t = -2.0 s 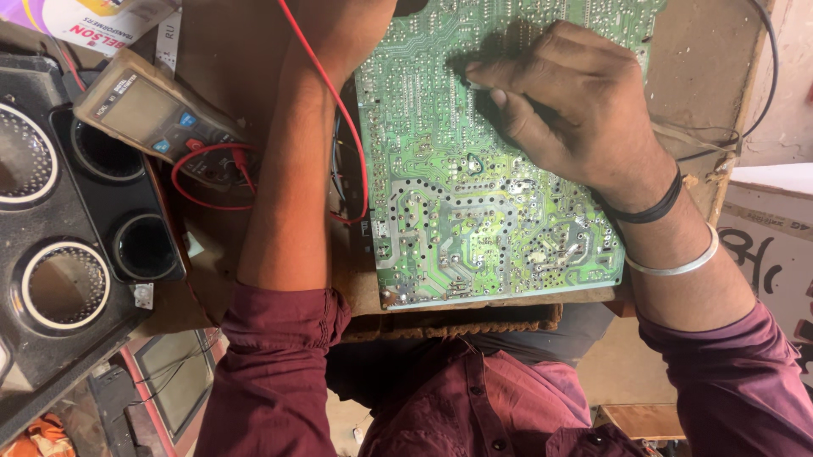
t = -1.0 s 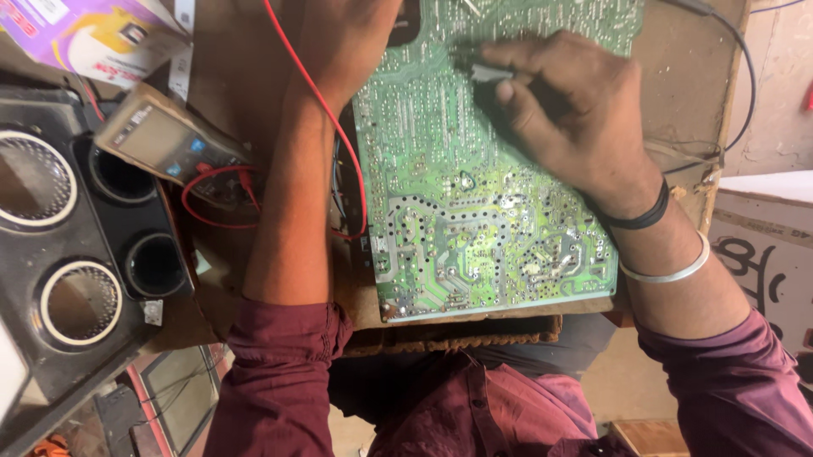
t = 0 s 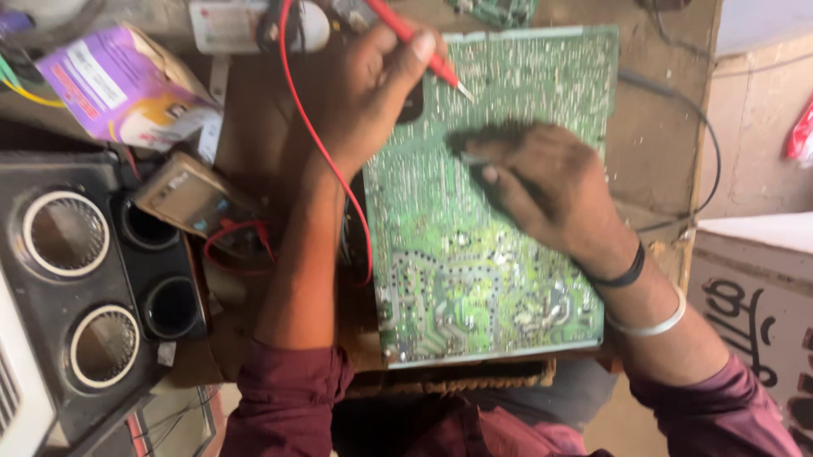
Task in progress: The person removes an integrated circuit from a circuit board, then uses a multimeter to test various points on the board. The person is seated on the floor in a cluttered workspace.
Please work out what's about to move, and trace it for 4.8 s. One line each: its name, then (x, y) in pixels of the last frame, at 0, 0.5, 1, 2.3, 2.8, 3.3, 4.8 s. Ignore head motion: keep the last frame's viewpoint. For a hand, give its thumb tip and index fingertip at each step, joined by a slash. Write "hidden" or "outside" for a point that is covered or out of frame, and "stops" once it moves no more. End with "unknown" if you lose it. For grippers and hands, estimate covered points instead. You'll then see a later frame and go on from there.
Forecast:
small grey metal blade: (476, 159) (484, 154) (484, 168) (482, 140) (477, 145) (467, 156) (477, 157)
red multimeter probe: (409, 34) (405, 21) (419, 50) (446, 51) (430, 53) (432, 49) (418, 28)
right hand: (486, 166)/(476, 149) (494, 161)/(482, 148) (492, 174)/(481, 149) (496, 154)/(496, 132) (486, 151)/(489, 136) (486, 164)/(491, 149) (485, 170)/(486, 150)

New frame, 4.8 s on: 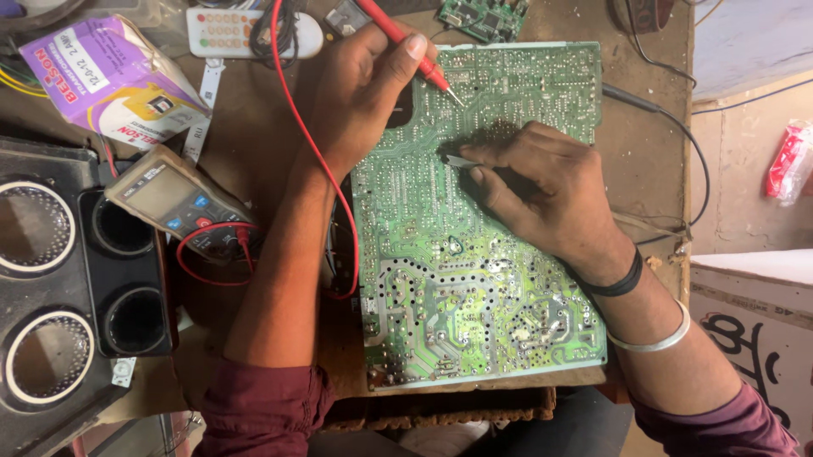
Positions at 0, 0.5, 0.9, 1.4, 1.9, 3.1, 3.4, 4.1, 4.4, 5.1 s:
red multimeter probe: (404, 42) (400, 40) (402, 41) (402, 44) (404, 51) (424, 74) (418, 65) (406, 45) (407, 48) (401, 44)
left hand: (417, 41)/(431, 56) (415, 44)/(429, 58) (416, 45)/(428, 61) (418, 43)/(430, 58) (416, 45)/(428, 59) (412, 52)/(428, 75) unknown
right hand: (473, 175)/(473, 156) (471, 174)/(474, 158) (470, 177)/(471, 160) (467, 176)/(473, 163) (470, 176)/(475, 162) (480, 167)/(482, 162) (491, 159)/(494, 159) (621, 82)/(609, 116) (609, 86)/(614, 75) (682, 57)/(690, 31)

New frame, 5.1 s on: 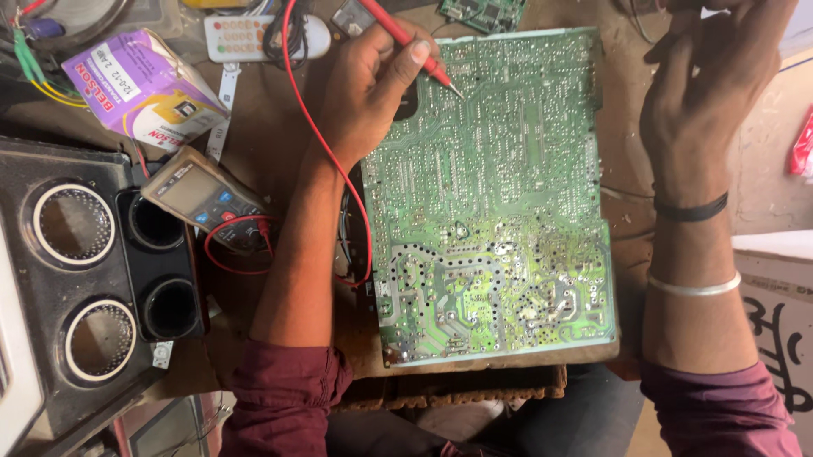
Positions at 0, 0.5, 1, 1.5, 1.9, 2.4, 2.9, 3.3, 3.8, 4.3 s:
red multimeter probe: (406, 39) (403, 49) (408, 50) (412, 48) (429, 67) (432, 63) (422, 51) (403, 55) (402, 51) (396, 49)
black multimeter probe: hidden (706, 41) (537, 134) (555, 153) (557, 154) (552, 161) (551, 160) (548, 163) stops
left hand: (422, 49)/(429, 55) (417, 54)/(424, 63) (419, 51)/(427, 63) (422, 47)/(432, 56) (422, 50)/(434, 70) (428, 53)/(445, 56) (404, 43)/(418, 40) (363, 34)/(397, 41) (365, 28)/(392, 34) (372, 29)/(394, 36)
right hand: (687, 42)/(696, 15) (758, 41)/(669, 55) (542, 127)/(492, 113) (501, 159)/(499, 141) (505, 158)/(493, 147) (495, 165)/(488, 150) (494, 164)/(491, 152) stops

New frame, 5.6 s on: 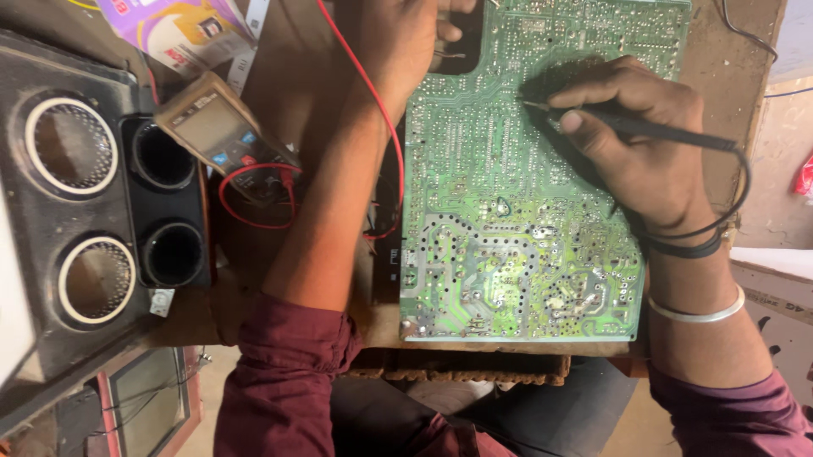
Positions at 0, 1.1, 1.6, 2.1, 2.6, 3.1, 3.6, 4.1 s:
black multimeter probe: (629, 124) (608, 135) (598, 139) (604, 141) (614, 137) (612, 139) (626, 123) (614, 133)
right hand: (564, 119)/(565, 100) (526, 142)/(517, 137) (524, 144)/(513, 132) (529, 144)/(520, 131) (541, 136)/(532, 121) (544, 139)/(530, 123) (559, 116)/(550, 104) (552, 130)/(541, 114)

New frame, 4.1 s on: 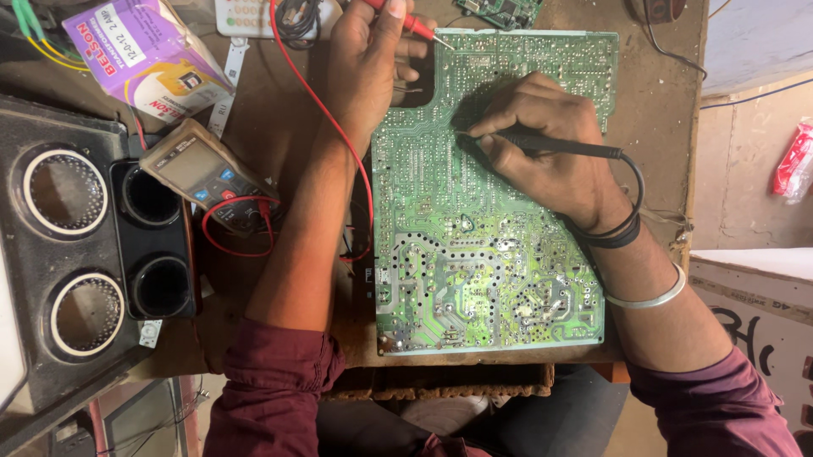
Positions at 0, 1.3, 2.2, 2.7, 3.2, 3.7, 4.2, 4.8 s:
red multimeter probe: (396, 11) outside outside (391, 1) (395, 1) outside (404, 3) outside
black multimeter probe: (544, 143) (556, 156) (559, 159) (558, 151) (564, 163) (564, 156) (560, 157) (560, 161)
left hand: outside/(411, 5) outside/(411, 6) outside/(414, 1) (405, 7)/(417, 6) (414, 0)/(426, 1) (425, 12)/(428, 2) (425, 9)/(433, 5) outside
right hand: (491, 146)/(480, 133) (512, 162)/(507, 145) (501, 164)/(491, 147) (506, 165)/(496, 152) (513, 173)/(504, 164) (514, 170)/(504, 159) (509, 169)/(500, 158) (507, 170)/(497, 158)

